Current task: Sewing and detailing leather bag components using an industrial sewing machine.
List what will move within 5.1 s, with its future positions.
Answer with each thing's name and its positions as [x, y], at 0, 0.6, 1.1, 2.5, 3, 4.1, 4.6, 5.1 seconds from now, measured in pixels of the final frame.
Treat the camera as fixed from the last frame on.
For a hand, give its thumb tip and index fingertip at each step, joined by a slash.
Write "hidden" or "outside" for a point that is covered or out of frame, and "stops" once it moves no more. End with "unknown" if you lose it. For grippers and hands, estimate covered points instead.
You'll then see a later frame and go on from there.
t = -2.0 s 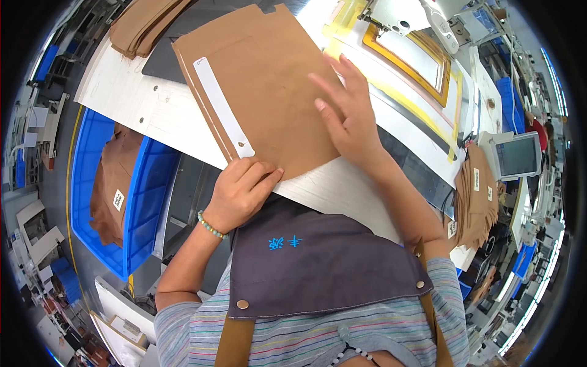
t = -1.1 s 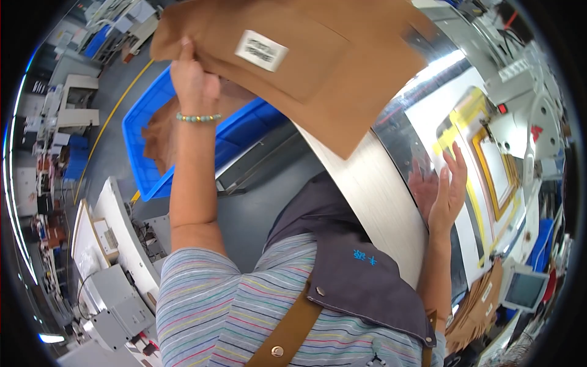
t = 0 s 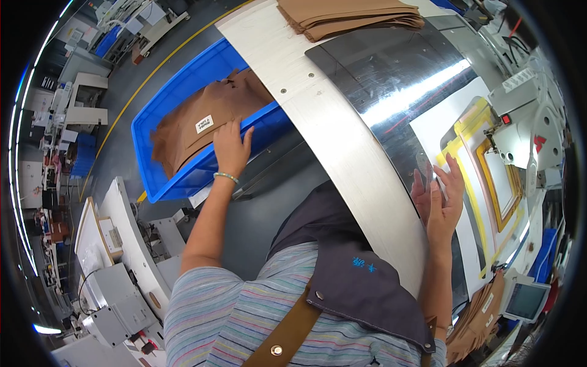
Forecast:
thin white backing strip: hidden hidden hidden [479, 223] [478, 214] [495, 185] [491, 184] [490, 180]
left hand: [250, 130]/[241, 120] [235, 168]/[242, 143] [275, 173]/[279, 177] [465, 206]/[463, 202] [474, 201]/[471, 200] [452, 168]/[460, 144] stops
right hand: [435, 184]/[434, 169] [438, 183]/[436, 169] [416, 290]/[412, 281] [483, 237]/[486, 237] [484, 220]/[484, 220] [500, 187]/[501, 187] [494, 209]/[496, 207] [501, 207]/[497, 207]

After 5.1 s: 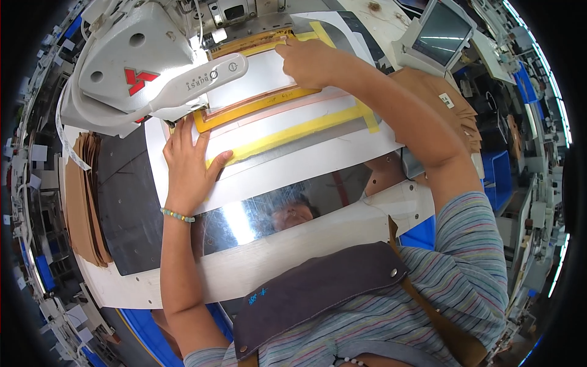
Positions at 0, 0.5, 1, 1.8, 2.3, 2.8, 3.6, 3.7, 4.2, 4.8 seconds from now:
brown notched bag panel: hidden hidden [82, 201] [140, 185] [148, 171] [240, 85] [256, 81] stops
left hand: [229, 153]/[206, 125] [229, 156]/[201, 128] [87, 190]/[88, 188] [169, 216]/[172, 194] [134, 254]/[129, 245] [159, 161]/[162, 143] [192, 159]/[185, 133] [194, 159]/[186, 132] [189, 159]/[180, 137] [187, 155]/[176, 129]
right hand: [298, 65]/[297, 70] [300, 73]/[294, 75] [310, 87]/[296, 86] [243, 175]/[212, 175] [214, 162]/[207, 164] [317, 107]/[311, 104] [336, 114]/[343, 85] [336, 114]/[342, 86] [339, 112]/[341, 87] [417, 83]/[422, 75]

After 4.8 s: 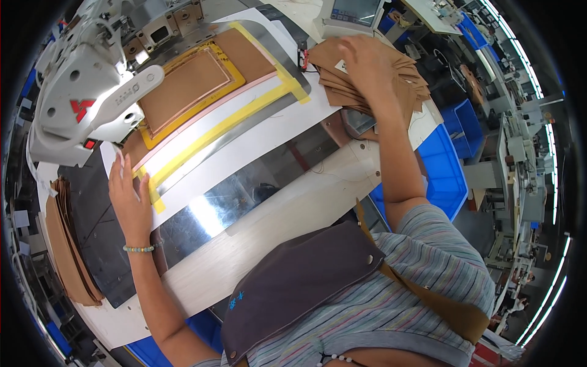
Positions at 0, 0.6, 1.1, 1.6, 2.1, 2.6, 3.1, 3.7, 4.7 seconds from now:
brown pocket piece with white label: [341, 62] [227, 51] [188, 87] [186, 88] [186, 88] [186, 88] [185, 87] [190, 88] [181, 95]
left hand: [143, 175]/[128, 153] [159, 172]/[145, 153] [143, 173]/[131, 154] [141, 127]/[139, 112] [139, 124]/[139, 107] [136, 125]/[137, 111] [138, 130]/[134, 117] [135, 127]/[134, 116] [146, 118]/[146, 105]
right hand: [340, 48]/[344, 39] [243, 49]/[237, 37] [180, 88]/[179, 87] [329, 21]/[341, 13] [334, 24]/[346, 21] [236, 80]/[220, 72] [175, 116]/[158, 128] [168, 125]/[156, 138] [180, 91]/[172, 93]

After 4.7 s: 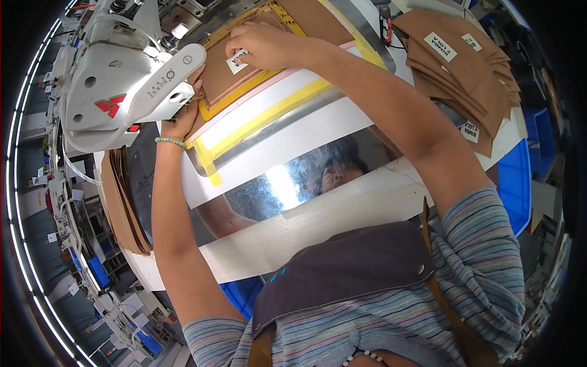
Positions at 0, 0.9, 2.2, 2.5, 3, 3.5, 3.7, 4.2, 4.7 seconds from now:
brown pocket piece with white label: [243, 59] [246, 48] [248, 47] [250, 52] [259, 80] [270, 91] stops
left hand: [204, 83]/[203, 69] [203, 87]/[204, 71] [187, 98]/[187, 85] [188, 101]/[187, 90] [179, 109]/[179, 101] [196, 133]/[197, 123] [218, 136]/[221, 121] [248, 135]/[244, 109] [254, 127]/[246, 104]
right hand: [242, 54]/[232, 57] [234, 83]/[218, 92] [230, 86]/[214, 95] [231, 77]/[216, 78] [238, 86]/[221, 93] [259, 75]/[250, 77] [313, 59]/[292, 52] [325, 69]/[295, 55] [318, 66]/[295, 56]

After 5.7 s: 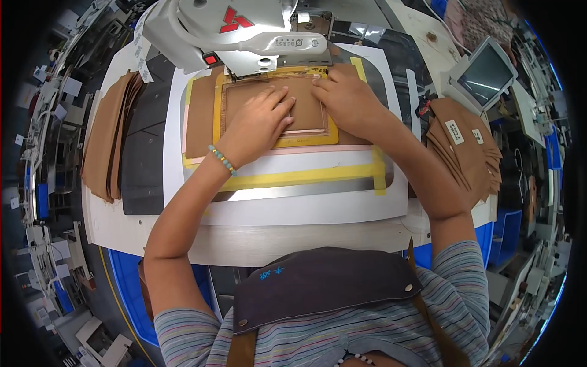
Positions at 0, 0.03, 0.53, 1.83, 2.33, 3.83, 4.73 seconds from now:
brown notched bag panel: [273, 108] [273, 108] [273, 108] [273, 108] [273, 108] [273, 108] [285, 70]
brown pocket piece with white label: [273, 106] [273, 106] [273, 106] [273, 106] [273, 106] [273, 106] [276, 67]
left hand: [288, 120]/[291, 100] [289, 120]/[291, 99] [279, 116]/[280, 96] [247, 149]/[259, 123] [246, 140]/[257, 116] [159, 102]/[155, 89] [205, 83]/[196, 84]
right hand: [326, 102]/[321, 96] [325, 102]/[320, 96] [299, 103]/[289, 93] [283, 149]/[260, 137] [281, 143]/[263, 130] [274, 117]/[270, 105] [279, 153]/[279, 141]

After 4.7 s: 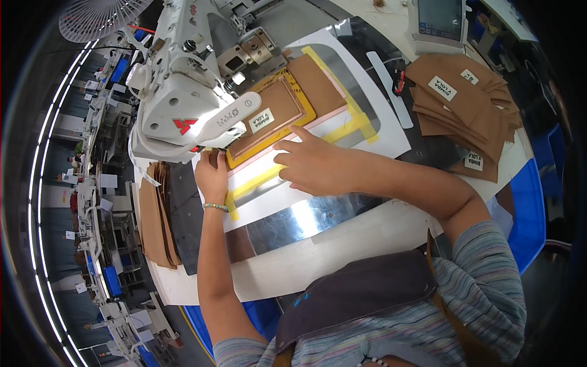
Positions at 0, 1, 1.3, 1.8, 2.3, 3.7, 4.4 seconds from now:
brown notched bag panel: [271, 115] [228, 242] [213, 257] [211, 260] [206, 265] [211, 263] [226, 320]
brown pocket piece with white label: [262, 117] [224, 256] [212, 268] [211, 269] [207, 273] [208, 273] [230, 328]
left hand: [218, 150]/[212, 153] [215, 302]/[212, 297] [202, 293]/[196, 287] [207, 290]/[193, 284] [198, 288]/[195, 280] [200, 284]/[194, 279] [223, 354]/[218, 358]
right hand: [294, 187]/[291, 177] [292, 204]/[274, 199] [270, 243]/[246, 237] [275, 243]/[252, 238] [276, 241]/[253, 237] [270, 237]/[252, 235] [261, 214]/[253, 216]

